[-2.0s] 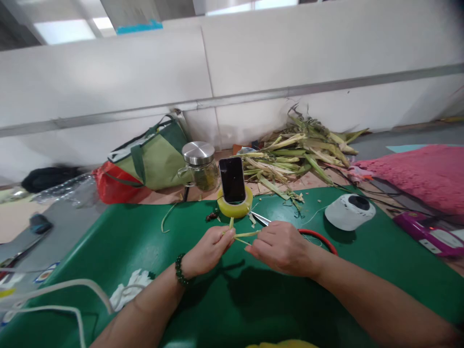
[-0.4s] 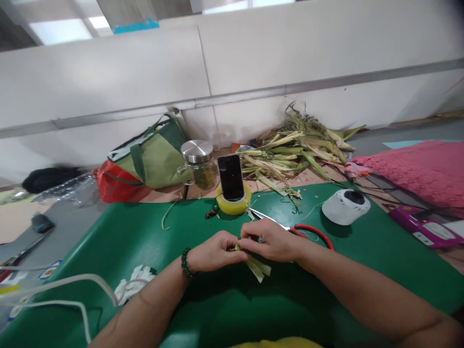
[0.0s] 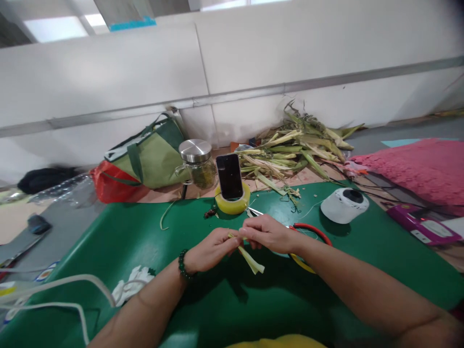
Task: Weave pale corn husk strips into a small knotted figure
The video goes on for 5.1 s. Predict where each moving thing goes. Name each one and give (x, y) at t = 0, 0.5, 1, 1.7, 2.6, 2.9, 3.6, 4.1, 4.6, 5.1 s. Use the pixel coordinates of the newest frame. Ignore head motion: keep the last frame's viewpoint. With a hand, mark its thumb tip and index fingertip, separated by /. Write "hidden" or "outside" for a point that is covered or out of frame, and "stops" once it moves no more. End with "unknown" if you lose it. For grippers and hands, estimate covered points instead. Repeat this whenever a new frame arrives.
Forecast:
pale braided corn husk strips: (243, 250) (235, 273) (235, 245) (228, 261) (231, 273) (232, 251) (240, 235) (239, 229) (239, 214) (228, 228)
left hand: (244, 237)/(242, 253) (245, 259)/(233, 274) (243, 237)/(240, 235) (233, 255)/(239, 264) (239, 264)/(235, 271) (240, 250)/(244, 264) (245, 240)/(245, 247) (245, 232)/(243, 242) (230, 214)/(230, 212) (242, 232)/(243, 234)
right hand: (236, 233)/(248, 242) (239, 261)/(259, 264) (237, 237)/(254, 248) (236, 244)/(241, 249) (247, 267)/(253, 274) (238, 249)/(248, 263) (243, 236)/(256, 244) (243, 233)/(251, 244) (248, 223)/(256, 232) (244, 234)/(252, 242)

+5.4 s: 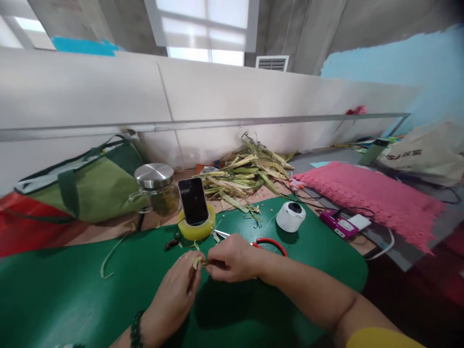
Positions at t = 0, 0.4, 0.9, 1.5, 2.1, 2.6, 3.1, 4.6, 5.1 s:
pale braided corn husk strips: (197, 262) (198, 255) (202, 261) (200, 265) (197, 262) (194, 262) (189, 255) (206, 256) (205, 257)
left hand: (205, 264)/(210, 267) (208, 263)/(213, 273) (204, 267)/(203, 279) (211, 266)/(203, 286) (206, 258)/(207, 264) (208, 262)/(203, 267) (207, 254)/(203, 262) (209, 261)/(212, 277) (212, 262)/(210, 273)
right hand: (207, 269)/(216, 268) (205, 269)/(219, 270) (200, 269)/(219, 272) (208, 270)/(221, 272) (201, 265)/(214, 272) (204, 262)/(214, 272) (200, 264)/(205, 277) (200, 256)/(210, 257) (201, 260)/(211, 256)

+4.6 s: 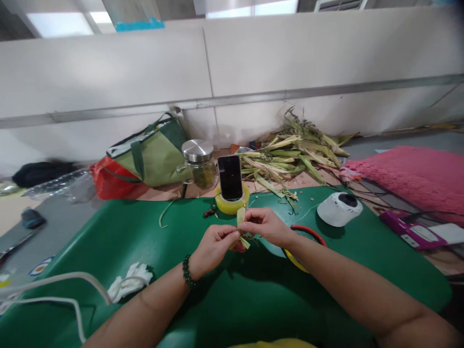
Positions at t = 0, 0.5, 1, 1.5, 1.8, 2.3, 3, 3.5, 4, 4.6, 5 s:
pale braided corn husk strips: (241, 227) (241, 228) (239, 228) (240, 231) (235, 226) (232, 229) (235, 223) (234, 223) (238, 224) stops
left hand: (245, 232)/(245, 246) (247, 233)/(244, 242) (243, 234)/(244, 237) (241, 231)/(240, 235) (246, 229)/(241, 232) (243, 227)/(233, 233) (243, 224)/(237, 234) (240, 221)/(236, 230) (243, 224)/(241, 228) (245, 228)/(241, 226) (242, 226)/(238, 227)
right hand: (237, 226)/(244, 229) (238, 230)/(245, 229) (239, 230)/(245, 231) (241, 227)/(248, 231) (239, 226)/(243, 235) (239, 227)/(245, 235) (234, 236)/(240, 226) (235, 239)/(237, 233) (241, 222)/(244, 230) stops

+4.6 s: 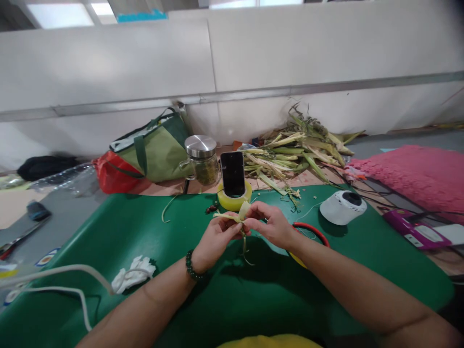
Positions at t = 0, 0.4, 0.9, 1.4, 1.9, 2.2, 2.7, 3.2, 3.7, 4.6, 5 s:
left hand: (248, 224)/(244, 222) (245, 222)/(241, 223) (248, 221)/(244, 225) (245, 218)/(235, 232) (245, 217)/(238, 233) (249, 223)/(241, 234) (246, 220)/(237, 243) (245, 218)/(235, 236) (247, 228)/(241, 231) (250, 224)/(244, 218) (249, 223)/(243, 220)
right hand: (241, 221)/(247, 222) (242, 220)/(246, 227) (245, 219)/(248, 227) (243, 227)/(251, 235) (238, 225)/(243, 238) (244, 232)/(245, 241) (242, 232)/(254, 243) (241, 232)/(255, 243) (235, 231)/(241, 226) (243, 218)/(250, 222) (243, 217)/(250, 221)

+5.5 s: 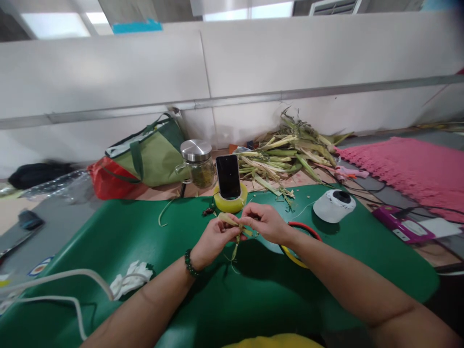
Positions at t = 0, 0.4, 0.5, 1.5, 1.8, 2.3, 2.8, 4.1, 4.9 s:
left hand: (247, 228)/(240, 225) (244, 224)/(236, 226) (244, 222)/(235, 226) (240, 221)/(236, 227) (237, 222)/(236, 229) (244, 234)/(247, 224) (243, 231)/(238, 230) (246, 230)/(240, 244) (237, 232)/(235, 245)
right hand: (238, 219)/(245, 224) (237, 224)/(241, 218) (235, 223)/(243, 224) (237, 223)/(240, 224) (240, 219)/(244, 222) (237, 229)/(236, 230) (237, 223)/(242, 229) (239, 241)/(249, 248) (244, 242)/(264, 248)

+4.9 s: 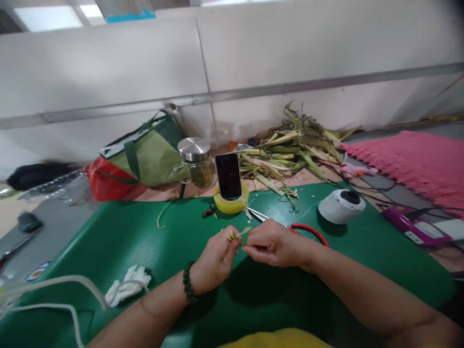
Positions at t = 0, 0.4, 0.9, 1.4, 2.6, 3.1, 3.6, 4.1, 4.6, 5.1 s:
pale braided corn husk strips: (236, 237) (235, 234) (231, 224) (237, 228) (242, 228) (241, 229) (240, 227) (237, 228) (231, 228) (228, 231)
left hand: (238, 237)/(236, 251) (239, 232)/(235, 248) (239, 220)/(234, 231) (246, 232)/(244, 229) (243, 225)/(245, 236) (244, 235)/(242, 223) (239, 227)/(240, 227) (241, 232)/(236, 236) (237, 223)/(231, 230) (232, 220)/(225, 227)
right hand: (245, 248)/(267, 255) (243, 246)/(264, 252) (238, 238)/(237, 232) (240, 228)/(246, 230) (243, 219)/(250, 225) (242, 222)/(248, 228) (240, 220)/(248, 226) (235, 220)/(240, 228) (227, 243)/(237, 248) (231, 253)/(239, 250)

